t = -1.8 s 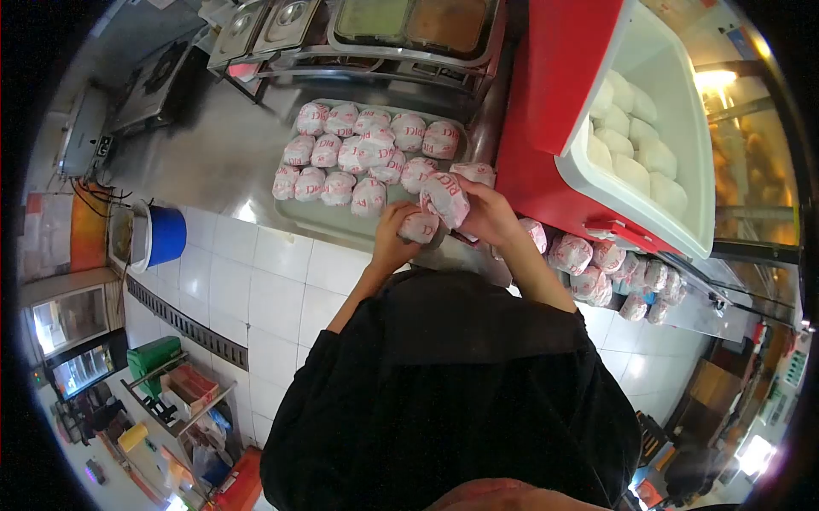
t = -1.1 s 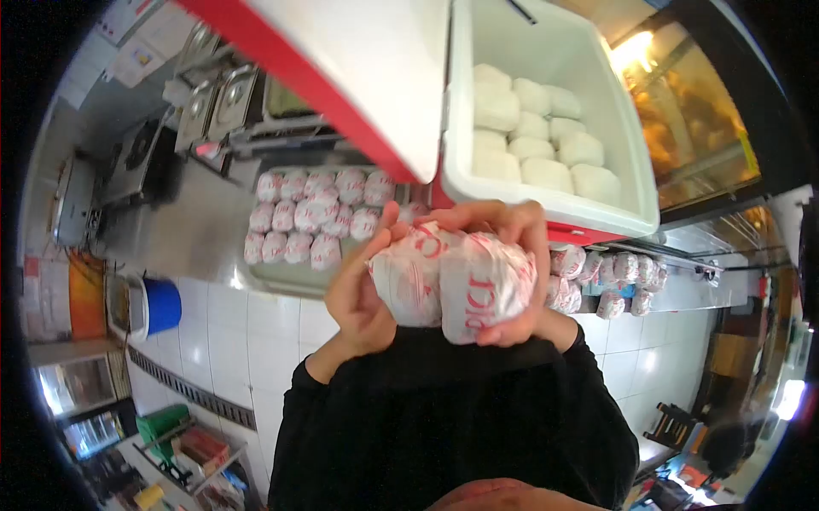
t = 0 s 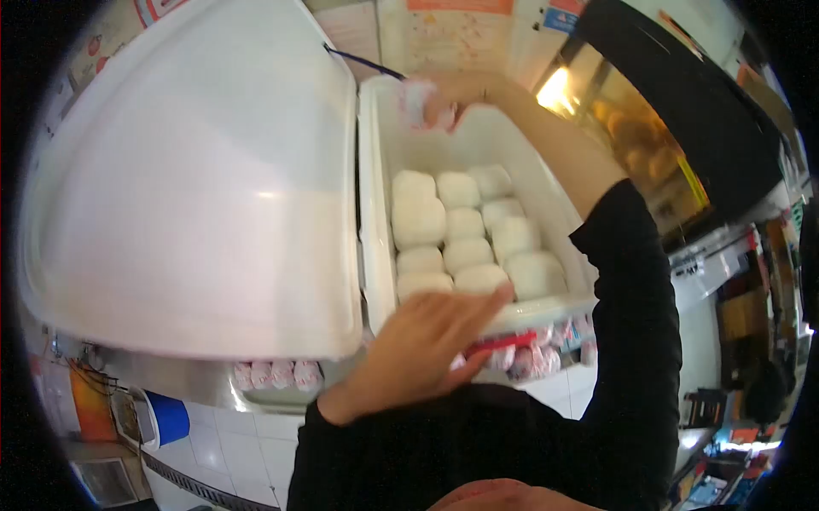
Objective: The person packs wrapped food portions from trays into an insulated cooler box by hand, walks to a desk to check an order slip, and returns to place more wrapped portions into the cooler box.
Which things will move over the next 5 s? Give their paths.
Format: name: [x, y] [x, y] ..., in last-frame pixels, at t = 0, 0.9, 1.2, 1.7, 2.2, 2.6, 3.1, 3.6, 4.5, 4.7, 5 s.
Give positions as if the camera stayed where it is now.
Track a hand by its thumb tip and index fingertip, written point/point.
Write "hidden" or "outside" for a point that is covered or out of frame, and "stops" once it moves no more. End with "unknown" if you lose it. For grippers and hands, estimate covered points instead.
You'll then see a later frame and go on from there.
paper-wrapped rice portion: [420, 105] [398, 183] hidden hidden hidden hidden hidden hidden [400, 179] stops
paper-wrapped rice portion: hidden hidden hidden [332, 347] [346, 371] [346, 377] [353, 387] [411, 487] [407, 152] [401, 159] [402, 165]
paper-wrapped rice portion: [307, 376] [307, 376] [307, 376] [307, 376] [307, 376] [304, 376] [325, 383] [367, 425] hidden hidden hidden
left hand: [478, 351]/[498, 278] [447, 347]/[470, 311] [462, 324]/[464, 295] [351, 353]/[324, 340] [362, 377]/[330, 362] [300, 378]/[286, 378] [332, 385]/[316, 377] [397, 501]/[311, 402] [455, 334]/[459, 304] [444, 353]/[456, 327] [469, 397]/[465, 362]
right hand: [427, 122]/[401, 102] [402, 194]/[403, 181] [411, 186]/[406, 178] [439, 76]/[434, 71] [401, 439]/[370, 414] [338, 385]/[336, 360] [347, 393]/[342, 377] [428, 504]/[381, 472] [409, 157]/[407, 132] [404, 166]/[401, 141] [404, 167]/[403, 159]

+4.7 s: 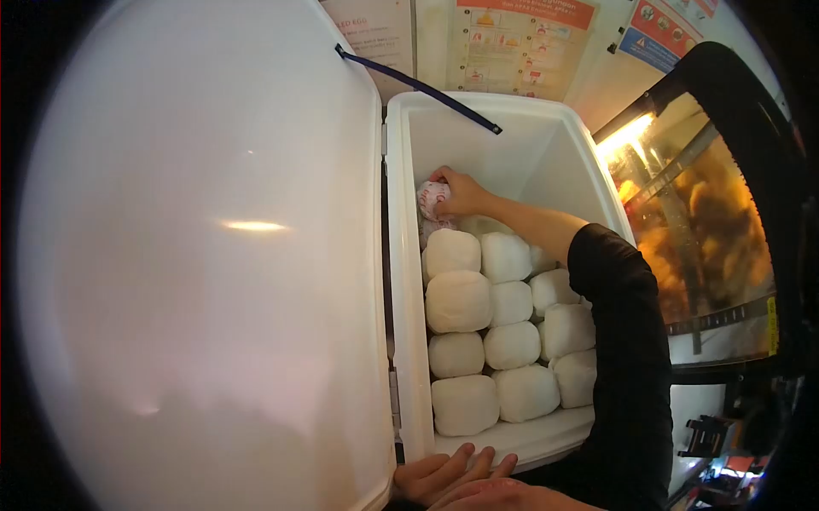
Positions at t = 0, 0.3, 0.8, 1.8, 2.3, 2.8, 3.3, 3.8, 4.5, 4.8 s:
paper-wrapped rice portion: hidden hidden hidden [314, 396] [360, 439] [360, 453] outside [499, 186] [473, 222] hidden
paper-wrapped rice portion: [292, 423] [292, 423] [292, 423] [292, 423] [291, 422] [313, 456] outside hidden hidden hidden
left hand: [480, 470]/[498, 452] [499, 505]/[497, 464] [480, 485]/[497, 451] [326, 413]/[295, 398] [290, 424]/[276, 432] [323, 468]/[297, 449] outside [516, 473]/[535, 426] [519, 472]/[519, 445] [503, 486]/[509, 472]
right hand: [437, 208]/[433, 174] [436, 206]/[433, 192] [431, 203]/[447, 205] outside/[364, 487] [347, 453]/[343, 435] [349, 486]/[344, 460] unknown

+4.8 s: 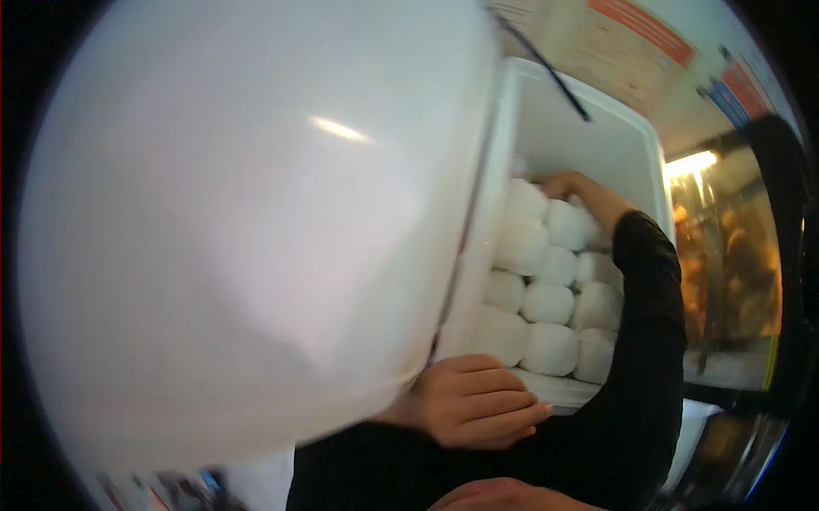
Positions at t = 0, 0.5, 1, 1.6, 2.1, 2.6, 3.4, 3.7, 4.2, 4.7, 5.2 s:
paper-wrapped rice portion: hidden hidden [295, 329] [316, 343] [313, 374] outside [563, 161] [546, 172] [544, 168] [540, 176] [540, 173]
paper-wrapped rice portion: [260, 314] [260, 314] [263, 332] [292, 344] [284, 359] outside hidden hidden hidden hidden hidden
left hand: [525, 407]/[539, 388] [289, 303]/[274, 282] [303, 331]/[274, 312] [304, 359]/[298, 335] [271, 347]/[280, 336] outside/[355, 506] [531, 395]/[557, 346] [532, 408]/[552, 368] [534, 409]/[553, 374] [526, 407]/[546, 379] [533, 407]/[553, 373]
right hand: [531, 205]/[527, 186] [575, 142]/[558, 106] [453, 505]/[412, 474] [303, 361]/[319, 332] [304, 384]/[306, 347] outside [562, 166]/[554, 148] [548, 176]/[545, 159] [546, 160]/[541, 163] [539, 170]/[551, 180] [536, 207]/[549, 205]

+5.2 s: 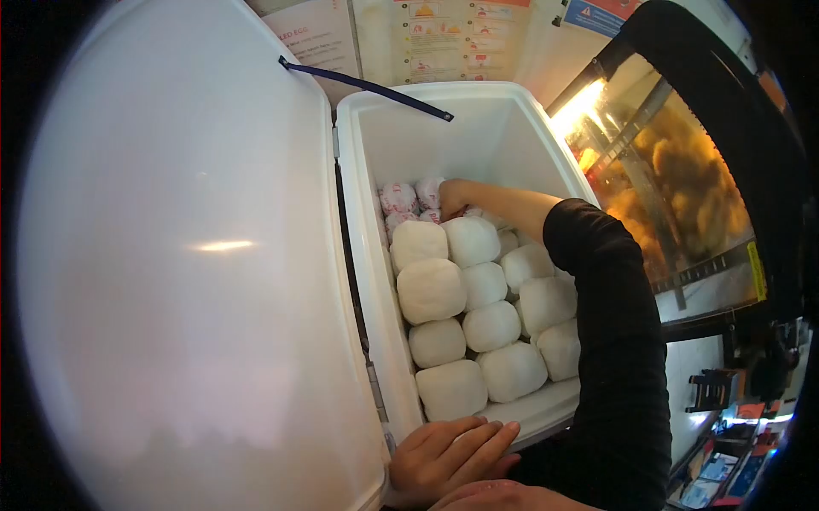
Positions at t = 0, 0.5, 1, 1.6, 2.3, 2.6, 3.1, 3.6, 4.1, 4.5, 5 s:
left hand: [512, 454]/[512, 425] [508, 455]/[514, 423] [508, 467]/[519, 438] [506, 455]/[517, 446] [387, 488]/[388, 485] [357, 465]/[357, 459] [456, 464]/[458, 459] [663, 451]/[666, 447] [724, 347]/[725, 344] [742, 365]/[742, 367] [758, 314]/[757, 314]
right hand: [444, 226]/[456, 216] [450, 204]/[457, 186] [479, 208]/[490, 203] [505, 226]/[510, 226] [503, 225]/[501, 211] [512, 251]/[505, 230] [621, 490]/[623, 468] [676, 446]/[677, 429] [696, 397]/[698, 396] [667, 447]/[662, 451] [740, 339]/[740, 338]

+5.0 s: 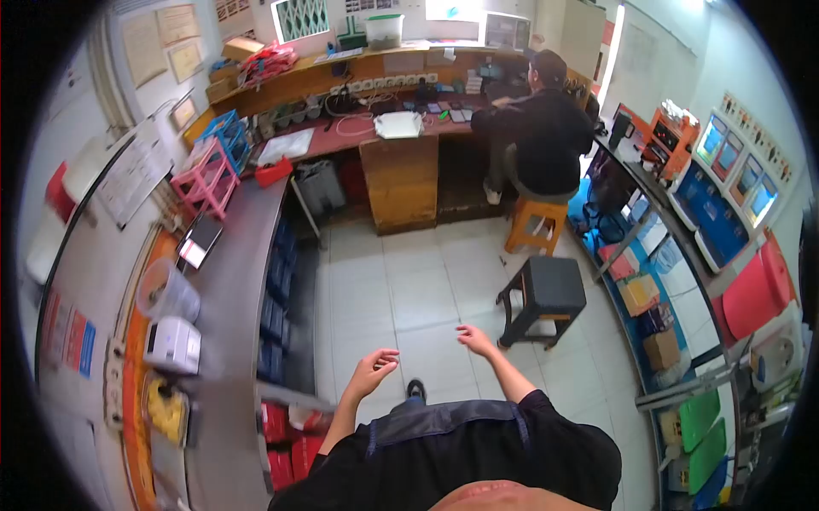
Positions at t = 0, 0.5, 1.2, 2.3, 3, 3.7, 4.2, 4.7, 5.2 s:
printed paper order slip: [449, 54] [449, 54] [449, 54] [449, 53] [452, 55] [455, 50] [457, 47] [445, 24] [446, 20]
left hand: [395, 360]/[398, 349] [434, 176]/[437, 173] [415, 104]/[415, 103] [443, 41]/[442, 39] [447, 47]/[443, 43] [457, 57]/[449, 50] [456, 58]/[452, 54] [444, 29]/[442, 22] [444, 39]/[444, 33]
right hand: [456, 334]/[455, 325] [501, 249]/[502, 250] [445, 118]/[443, 118] [452, 56]/[452, 55] [456, 57]/[454, 56] [458, 51]/[458, 49] [460, 42]/[460, 41] [448, 15]/[448, 13] [450, 15]/[451, 12]

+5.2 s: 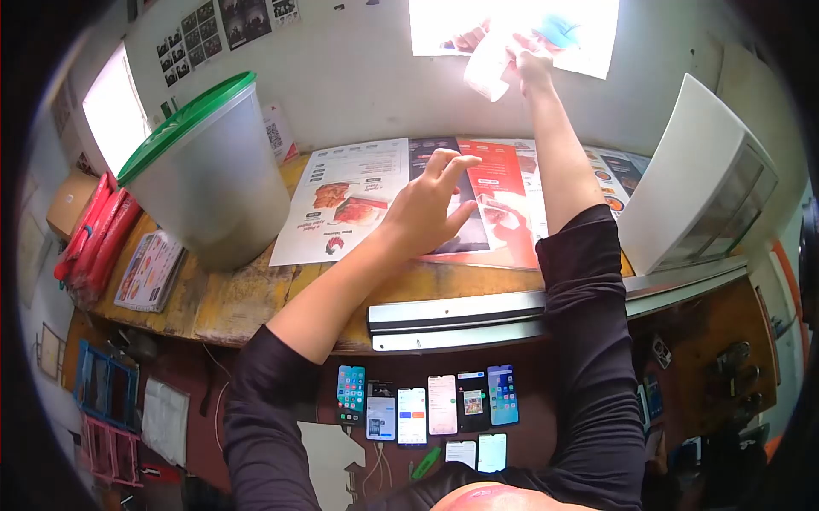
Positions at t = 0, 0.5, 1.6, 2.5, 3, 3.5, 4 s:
right hand: [510, 41]/[512, 30] [486, 60]/[487, 47] outside unknown

